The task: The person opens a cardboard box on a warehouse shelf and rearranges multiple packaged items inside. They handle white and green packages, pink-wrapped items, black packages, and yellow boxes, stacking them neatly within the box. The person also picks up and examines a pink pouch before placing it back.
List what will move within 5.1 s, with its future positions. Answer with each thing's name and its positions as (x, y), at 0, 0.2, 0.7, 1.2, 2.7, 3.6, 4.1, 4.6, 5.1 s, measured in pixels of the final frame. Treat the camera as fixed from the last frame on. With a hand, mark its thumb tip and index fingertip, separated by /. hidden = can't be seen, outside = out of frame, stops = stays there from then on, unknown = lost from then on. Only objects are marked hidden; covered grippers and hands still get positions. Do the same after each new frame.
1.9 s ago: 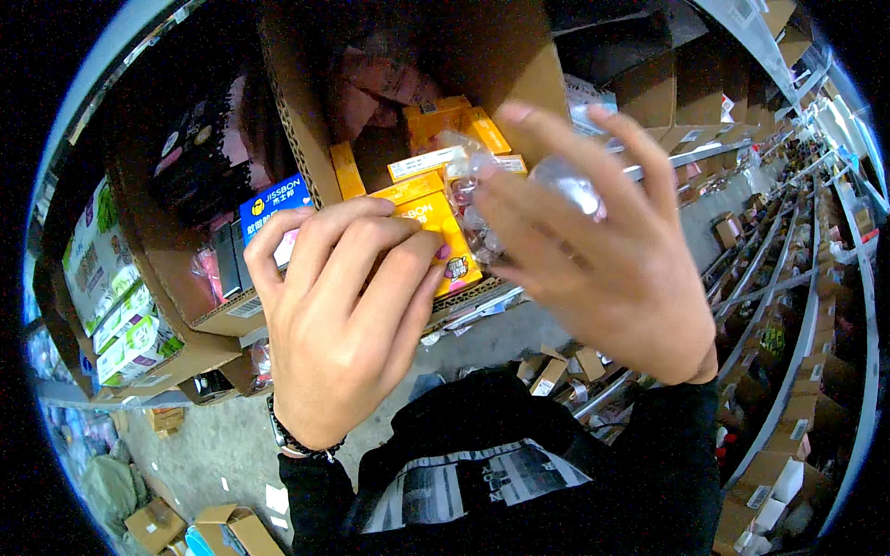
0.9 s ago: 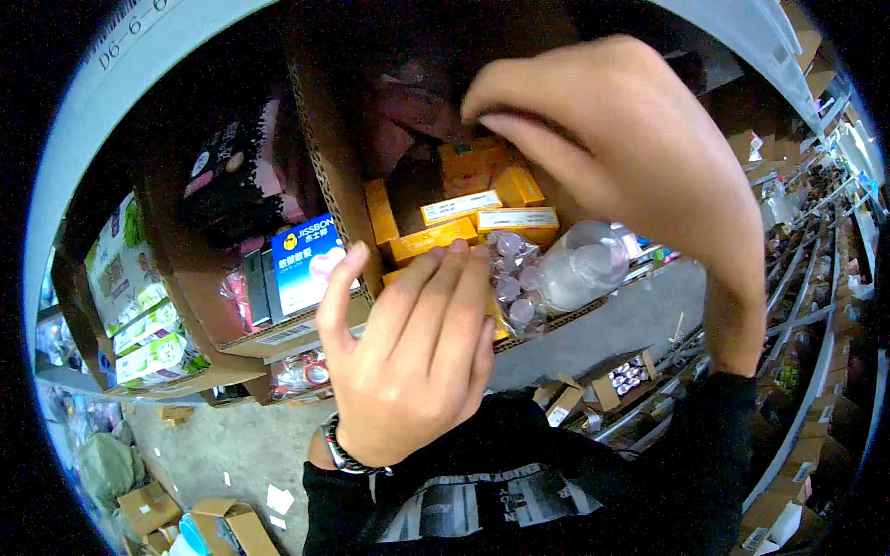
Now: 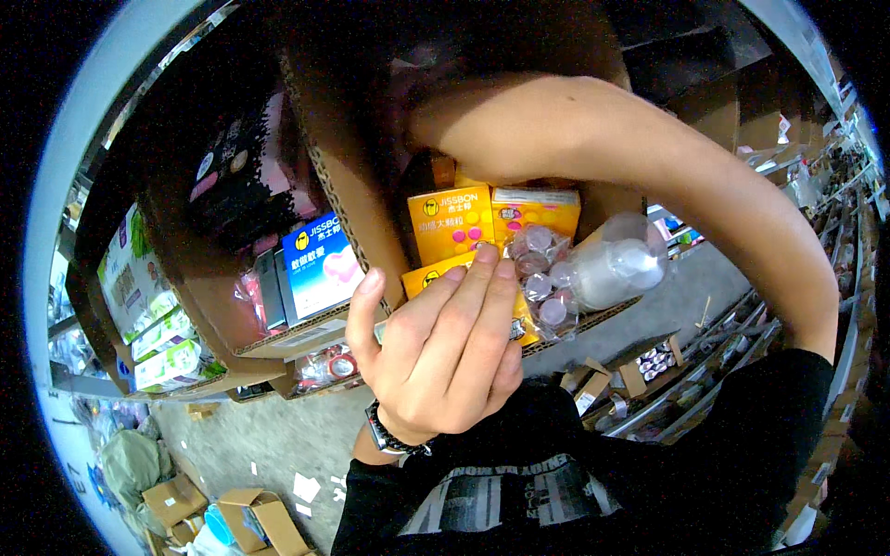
yellow Jissbon box: hidden hidden hidden (408, 155) (429, 149) (439, 217) (440, 213) (439, 231) (439, 231)
left hand: (508, 328)/(499, 270) (510, 328)/(502, 273) (508, 327)/(508, 280) (476, 353)/(483, 336) (475, 343)/(486, 334) (470, 361)/(483, 333) (473, 361)/(486, 334) (475, 353)/(487, 334) (472, 349)/(487, 332)
right hand: (448, 167)/(437, 155) (443, 170)/(425, 152) (443, 207)/(431, 189) (418, 132)/(398, 107) (433, 158)/(445, 132) (475, 224)/(450, 179) (477, 200)/(449, 158) (464, 153)/(449, 127) (453, 166)/(438, 125)

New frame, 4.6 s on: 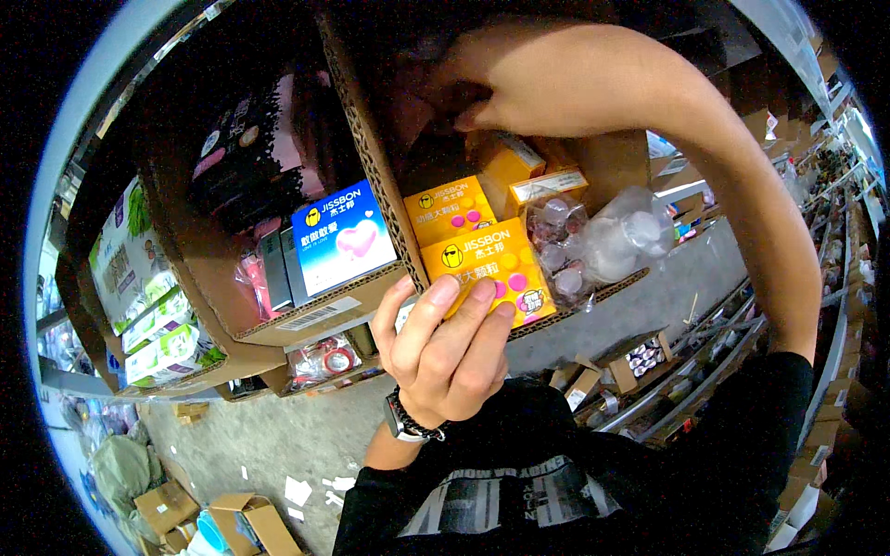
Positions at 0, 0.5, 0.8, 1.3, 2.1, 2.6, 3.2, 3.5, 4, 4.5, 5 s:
yellow Jissbon box: hidden (435, 133) (452, 202) (446, 212) (452, 206) (452, 206) hidden hidden hidden hidden hidden
yellow Jissbon box: (506, 160) hidden hidden hidden (463, 127) (426, 170) (452, 206) (446, 205) stops
yellow Jissbon box: (548, 188) (548, 188) (548, 188) (548, 188) (548, 188) (548, 188) (548, 188) (548, 188) (530, 156) (503, 115) (478, 154)
right hand: (476, 136)/(459, 113) (467, 147)/(452, 109) (463, 154)/(445, 138) (448, 182)/(432, 181) (477, 128)/(427, 117) (447, 165)/(411, 114) (419, 177)/(419, 141) (445, 172)/(441, 170) (560, 179)/(543, 175) (499, 77)/(473, 40) (471, 118)/(480, 78)

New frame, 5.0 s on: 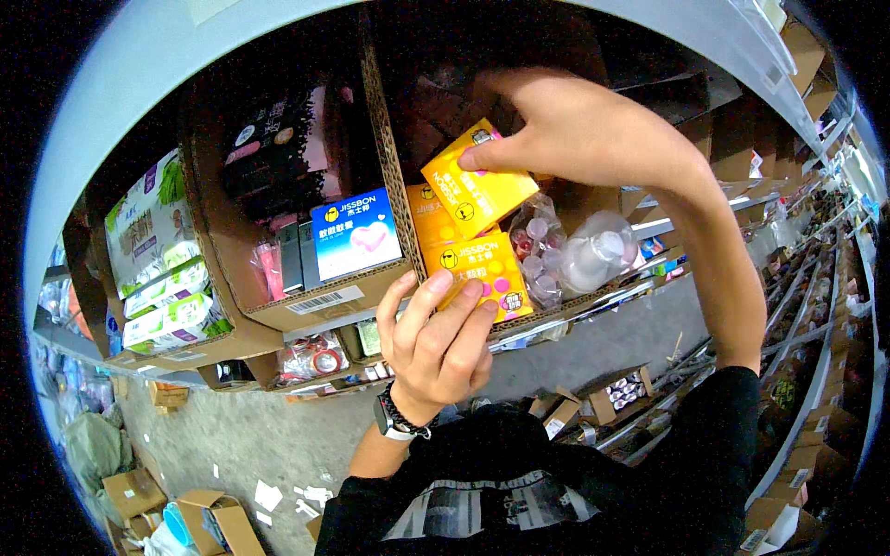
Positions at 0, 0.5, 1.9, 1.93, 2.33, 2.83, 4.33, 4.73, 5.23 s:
yellow Jissbon box: (478, 178) (458, 186) (453, 200) stops
yellow Jissbon box: hidden hidden (498, 109) (497, 107) (467, 112) (527, 194) (426, 160) (438, 159) (438, 159)
left hand: (462, 329)/(488, 306) (475, 325)/(488, 303) (468, 329)/(491, 306) (468, 329)/(492, 306) (481, 329)/(495, 305) (468, 337)/(480, 324) (466, 310)/(448, 256) (469, 318)/(455, 263) (474, 323)/(463, 270)
right hand: (476, 146)/(486, 112) (468, 151)/(470, 127) (529, 94)/(516, 54) (531, 91)/(516, 55) (535, 118)/(513, 65) (594, 214)/(582, 196) (442, 163)/(428, 159) (440, 100)/(434, 92) (406, 133)/(414, 127)

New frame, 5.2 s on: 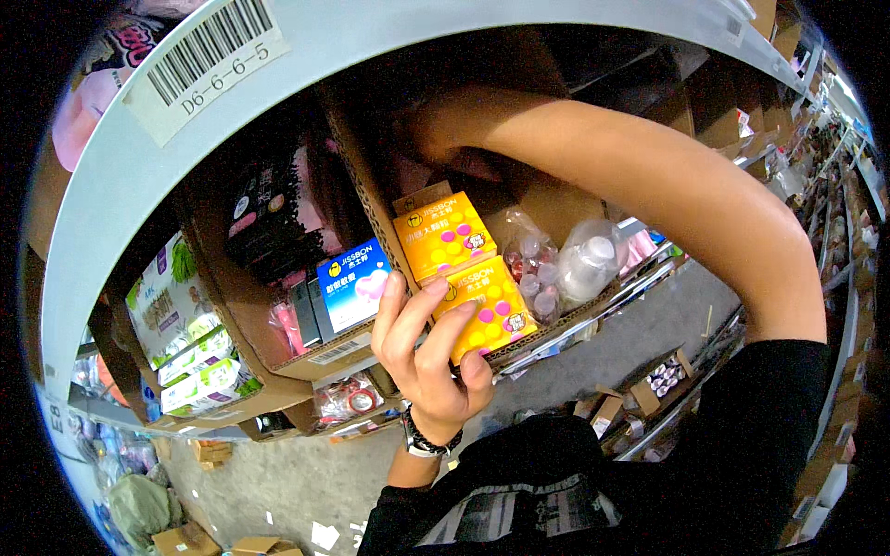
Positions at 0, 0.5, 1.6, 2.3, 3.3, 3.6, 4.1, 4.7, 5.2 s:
pink pouch: (451, 153) (460, 144) (498, 280) (537, 289) (495, 229) (508, 205) (514, 209) (493, 159) (493, 135)
left hand: (476, 352)/(458, 303) (480, 339)/(464, 300) (467, 342)/(366, 214) (459, 314)/(466, 248) (401, 187)/(400, 216) (416, 138)/(415, 175) (401, 118)/(408, 153) (396, 96)/(376, 85) (440, 161)/(380, 88)
right hand: (387, 176)/(395, 168) (407, 117)/(414, 114) (591, 303)/(568, 187) (599, 325)/(630, 262) (654, 266)/(662, 196) (625, 255)/(629, 185) (632, 255)/(629, 176) (508, 162)/(481, 128) (505, 124)/(495, 105)

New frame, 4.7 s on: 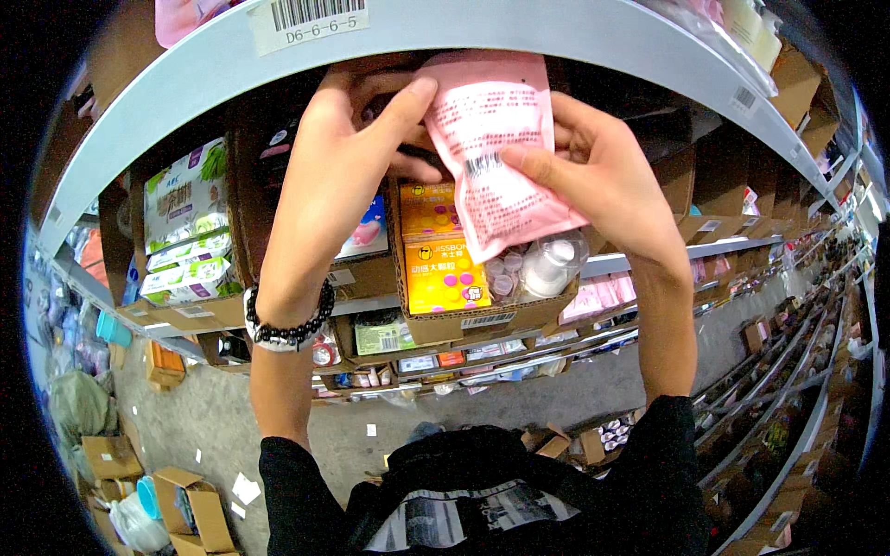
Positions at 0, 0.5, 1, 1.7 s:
pink pouch: (498, 153) (505, 136) (517, 105) (521, 120)
left hand: (439, 83)/(428, 71) (456, 143)/(430, 75) (520, 122)/(483, 84) (520, 140)/(504, 114)
right hand: (507, 157)/(498, 129) (516, 129)/(515, 115) (539, 88)/(538, 67) (543, 130)/(558, 82)

